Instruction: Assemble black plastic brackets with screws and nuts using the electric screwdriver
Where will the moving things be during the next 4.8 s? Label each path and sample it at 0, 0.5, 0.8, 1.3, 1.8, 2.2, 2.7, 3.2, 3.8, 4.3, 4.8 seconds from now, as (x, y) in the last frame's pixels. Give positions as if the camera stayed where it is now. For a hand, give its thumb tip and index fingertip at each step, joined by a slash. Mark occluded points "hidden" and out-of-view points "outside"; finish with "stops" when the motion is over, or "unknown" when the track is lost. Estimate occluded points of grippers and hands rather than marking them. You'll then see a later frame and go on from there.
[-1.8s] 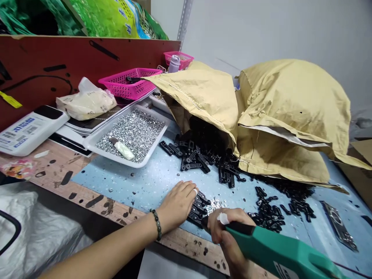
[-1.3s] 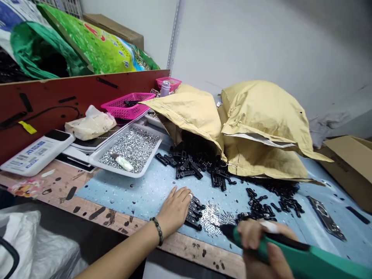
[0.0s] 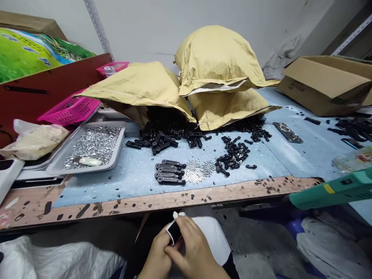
white backing sheet: (206, 236) (199, 240) (195, 244) (183, 247) (174, 223) stops
short strip of black adhesive pads: (174, 231) (171, 229) (161, 228) (187, 223) (143, 218) (155, 198) (158, 195) (159, 195) (159, 189) hidden hidden
left hand: (182, 240)/(186, 229) (175, 238)/(176, 246) (166, 236)/(167, 237) (173, 238)/(179, 226) (149, 218)/(160, 215) (151, 200)/(161, 187) (151, 198)/(161, 187) (152, 198)/(162, 186) (154, 191)/(164, 179) (145, 185)/(153, 169) (149, 186)/(158, 176)
right hand: (170, 245)/(173, 215) (171, 243)/(168, 219) (172, 240)/(163, 225) (176, 222)/(170, 221) (154, 216)/(149, 194) (167, 189)/(168, 196) (166, 175)/(173, 183) (167, 175)/(172, 182) (168, 177)/(177, 180) (167, 168)/(171, 175) (164, 170)/(168, 176)

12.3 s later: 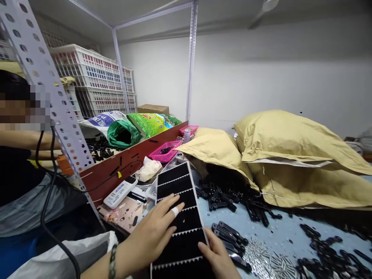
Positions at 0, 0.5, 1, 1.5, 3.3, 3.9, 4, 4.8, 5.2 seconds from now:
sheet of black adhesive pads: (179, 225) outside outside outside hidden (207, 275) stops
long strip of black adhesive pads: hidden hidden hidden hidden outside (248, 278) (226, 247) (210, 240) (210, 241)
left hand: (176, 232)/(189, 210) (214, 246)/(216, 209) outside/(203, 267) outside unknown
right hand: (199, 242)/(193, 227) outside unknown

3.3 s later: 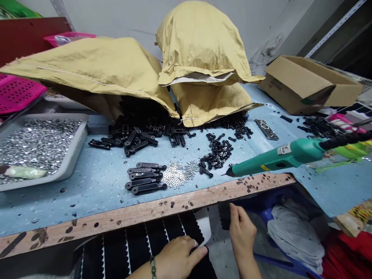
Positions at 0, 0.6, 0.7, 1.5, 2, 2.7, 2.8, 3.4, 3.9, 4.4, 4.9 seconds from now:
long strip of black adhesive pads: (224, 215) (151, 210) (128, 196) (114, 197) (115, 198) (114, 195) (115, 194) (116, 195) (116, 195) (121, 197) (110, 190)
right hand: (229, 209)/(227, 215) (169, 207)/(165, 195) (165, 187)/(164, 191) (138, 170)/(144, 178) (137, 169)/(143, 178) (138, 171)/(143, 179) (138, 171)/(143, 179) (139, 170)/(145, 178) (138, 170)/(144, 179) (140, 173)/(147, 178) (144, 162)/(148, 170)

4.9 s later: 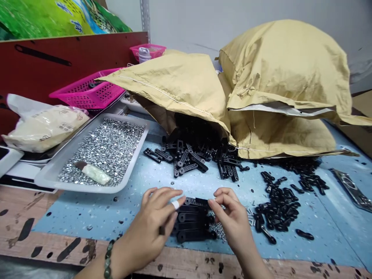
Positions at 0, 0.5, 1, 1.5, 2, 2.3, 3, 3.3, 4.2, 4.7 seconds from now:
long strip of black adhesive pads: (167, 226) (179, 229) (183, 227) (183, 226) (181, 229) (181, 229) (173, 238) (173, 236) (170, 243) (114, 223)
bunch of black plastic brackets: (194, 219) (194, 219) (197, 220) (192, 216) (189, 220) (191, 219) (183, 223) (182, 223) (199, 247) (175, 234)
left hand: (172, 213)/(188, 198) (175, 218)/(192, 206) (181, 221)/(196, 202) (179, 232)/(192, 203) (182, 233)/(195, 203) (184, 235)/(194, 203) (174, 240)/(183, 210) (175, 240)/(183, 208) (185, 277)/(189, 243) (127, 227)/(145, 209)
right hand: (206, 200)/(209, 212) (203, 196)/(205, 208) (205, 201)/(213, 197) (194, 235)/(195, 213) (197, 226)/(197, 205) (207, 244)/(207, 220) (194, 254)/(185, 235) (194, 246)/(188, 224) (226, 277)/(215, 224) (188, 204)/(187, 210)

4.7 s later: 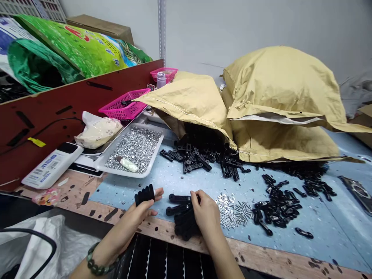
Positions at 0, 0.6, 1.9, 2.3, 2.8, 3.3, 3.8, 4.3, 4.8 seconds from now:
long strip of black adhesive pads: (145, 195) hidden hidden (164, 252) (168, 245) (169, 244) (170, 243) (165, 240) (159, 236)
bunch of black plastic brackets: (185, 216) (191, 214) (181, 202) stops
left hand: (154, 198)/(164, 191) (187, 233)/(177, 191) (169, 242)/(189, 220) (162, 241)/(177, 217) (164, 242)/(179, 216) (162, 231)/(176, 206) (169, 231)/(182, 210) (163, 228)/(176, 207) (164, 221)/(171, 204)
right hand: (195, 191)/(194, 197) (209, 206)/(207, 204) (182, 240)/(174, 233) (186, 209)/(185, 211) (185, 208)/(187, 204) (188, 210)/(185, 210) (186, 203)/(186, 203) (170, 225)/(161, 222) (176, 195)/(175, 199)

